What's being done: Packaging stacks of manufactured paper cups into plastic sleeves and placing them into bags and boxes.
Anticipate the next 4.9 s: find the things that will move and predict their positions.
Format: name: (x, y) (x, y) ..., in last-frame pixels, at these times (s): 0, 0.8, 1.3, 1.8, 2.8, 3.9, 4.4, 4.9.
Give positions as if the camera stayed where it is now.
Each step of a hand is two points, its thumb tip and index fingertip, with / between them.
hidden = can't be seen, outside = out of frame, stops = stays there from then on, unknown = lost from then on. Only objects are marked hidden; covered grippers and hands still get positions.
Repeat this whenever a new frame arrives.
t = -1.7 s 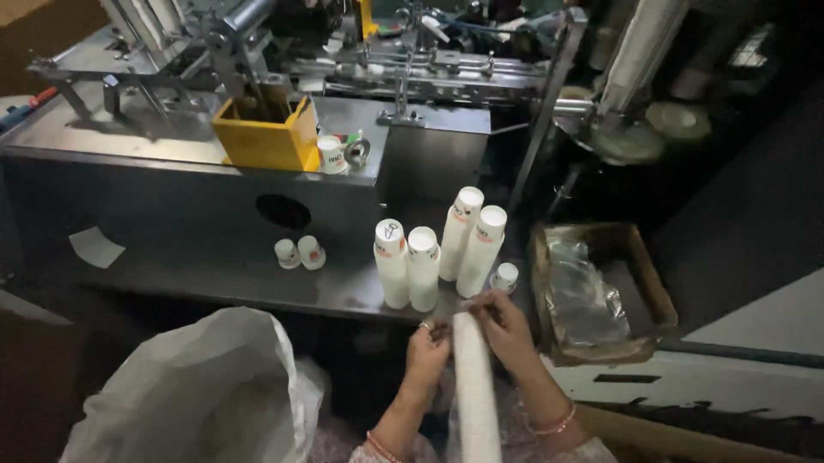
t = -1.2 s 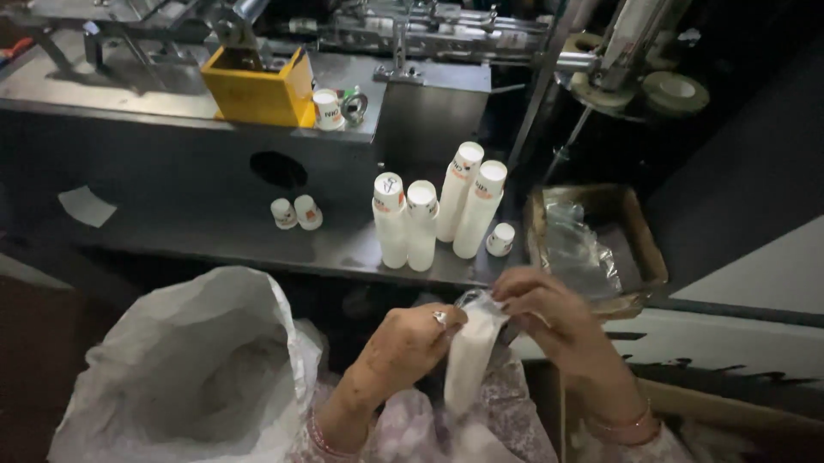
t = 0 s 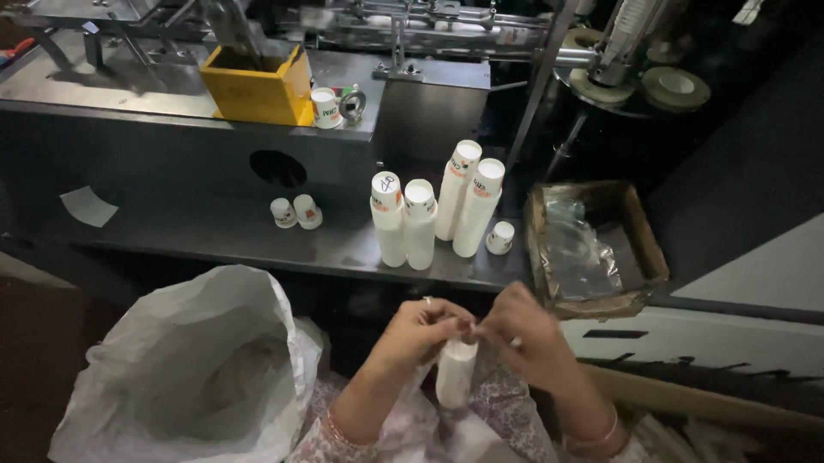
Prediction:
sleeved stack of paper cups: (457, 367) (445, 357) outside hidden hidden hidden hidden hidden
stack of white paper cups: (478, 208) (478, 208) (478, 208) (478, 208) (478, 208) (478, 208) (478, 208) (497, 217)
clear plastic sleeve: hidden hidden hidden hidden (510, 376) (613, 289) (515, 361) (491, 377)
left hand: (463, 323)/(470, 325) (386, 317)/(388, 311) (430, 359)/(433, 348) (336, 308)/(351, 308) (486, 331)/(476, 315) (527, 362)/(531, 360) (454, 302)/(455, 297) (458, 329)/(451, 335)
right hand: (483, 334)/(486, 327) (532, 396)/(533, 387) outside (495, 447)/(487, 419) (509, 329)/(503, 341) (680, 249)/(673, 263) (682, 412)/(635, 408) (484, 253)/(493, 225)

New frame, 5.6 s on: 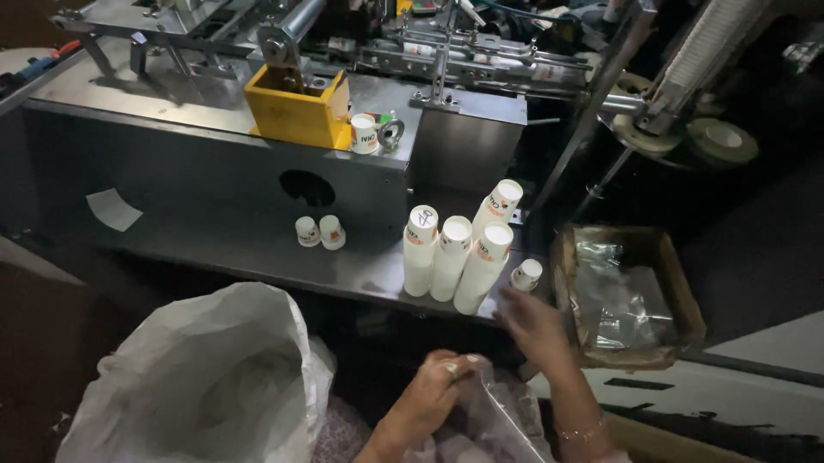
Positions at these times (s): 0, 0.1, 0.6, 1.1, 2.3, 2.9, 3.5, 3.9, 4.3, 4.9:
stack of white paper cups: (482, 268) (482, 268) (482, 268) (482, 268) (477, 370) (498, 405) (491, 427) (482, 419) (484, 409) (505, 412)
clear plastic sleeve: (505, 412) (507, 403) (522, 429) (535, 397) (476, 369) (498, 405) (491, 423) (482, 416) (484, 406) (508, 406)
left hand: (458, 385)/(478, 365) (469, 377)/(489, 351) (478, 360)/(483, 384) (477, 351)/(481, 353) (466, 304)/(465, 300) (505, 372)/(508, 363) (504, 388)/(508, 391) (500, 370)/(505, 373) (493, 384)/(493, 375) (485, 368)/(482, 370)
right hand: (493, 318)/(497, 293) (494, 352)/(483, 324) (506, 364)/(506, 369) (509, 312)/(510, 315) (496, 304)/(493, 299) (516, 413)/(511, 396) (513, 403)/(514, 390) (514, 389)/(518, 380) (509, 387)/(506, 370) (587, 374)/(589, 375)

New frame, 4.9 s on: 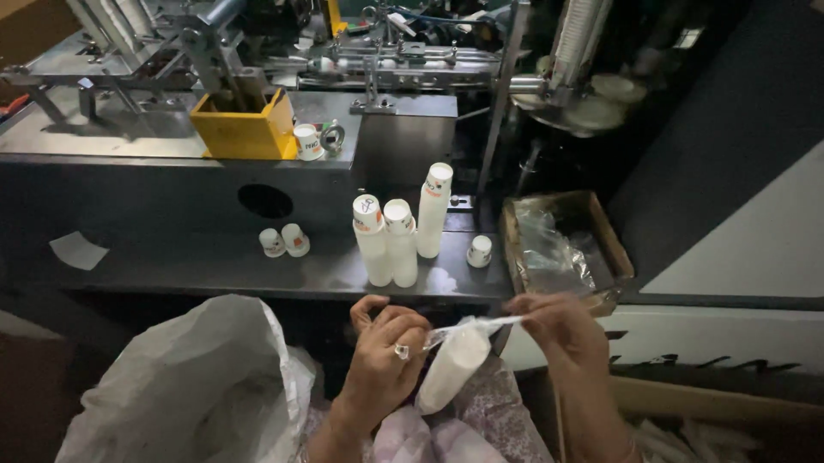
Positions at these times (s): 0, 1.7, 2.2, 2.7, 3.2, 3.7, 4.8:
tall stack of white paper cups: hidden hidden outside outside (439, 298) (439, 236) (407, 220)
right hand: (520, 323)/(522, 324) (690, 103)/(674, 113) outside (593, 62)/(612, 10) (507, 335)/(502, 307) (462, 237)/(450, 198) (446, 241)/(443, 213)

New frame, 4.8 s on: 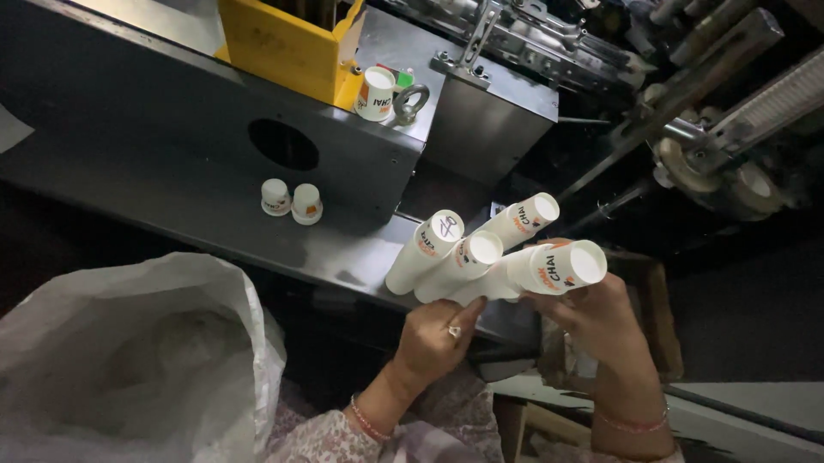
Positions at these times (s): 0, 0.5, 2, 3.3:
tall stack of white paper cups: (515, 274) (522, 271) (495, 280) (503, 266)
left hand: (472, 310)/(478, 300) (483, 300)/(500, 284) (453, 316)/(451, 318) (269, 402)/(274, 392)
right hand: (530, 294)/(538, 254) (519, 293)/(537, 250) (552, 296)/(564, 273) (451, 371)/(445, 364)

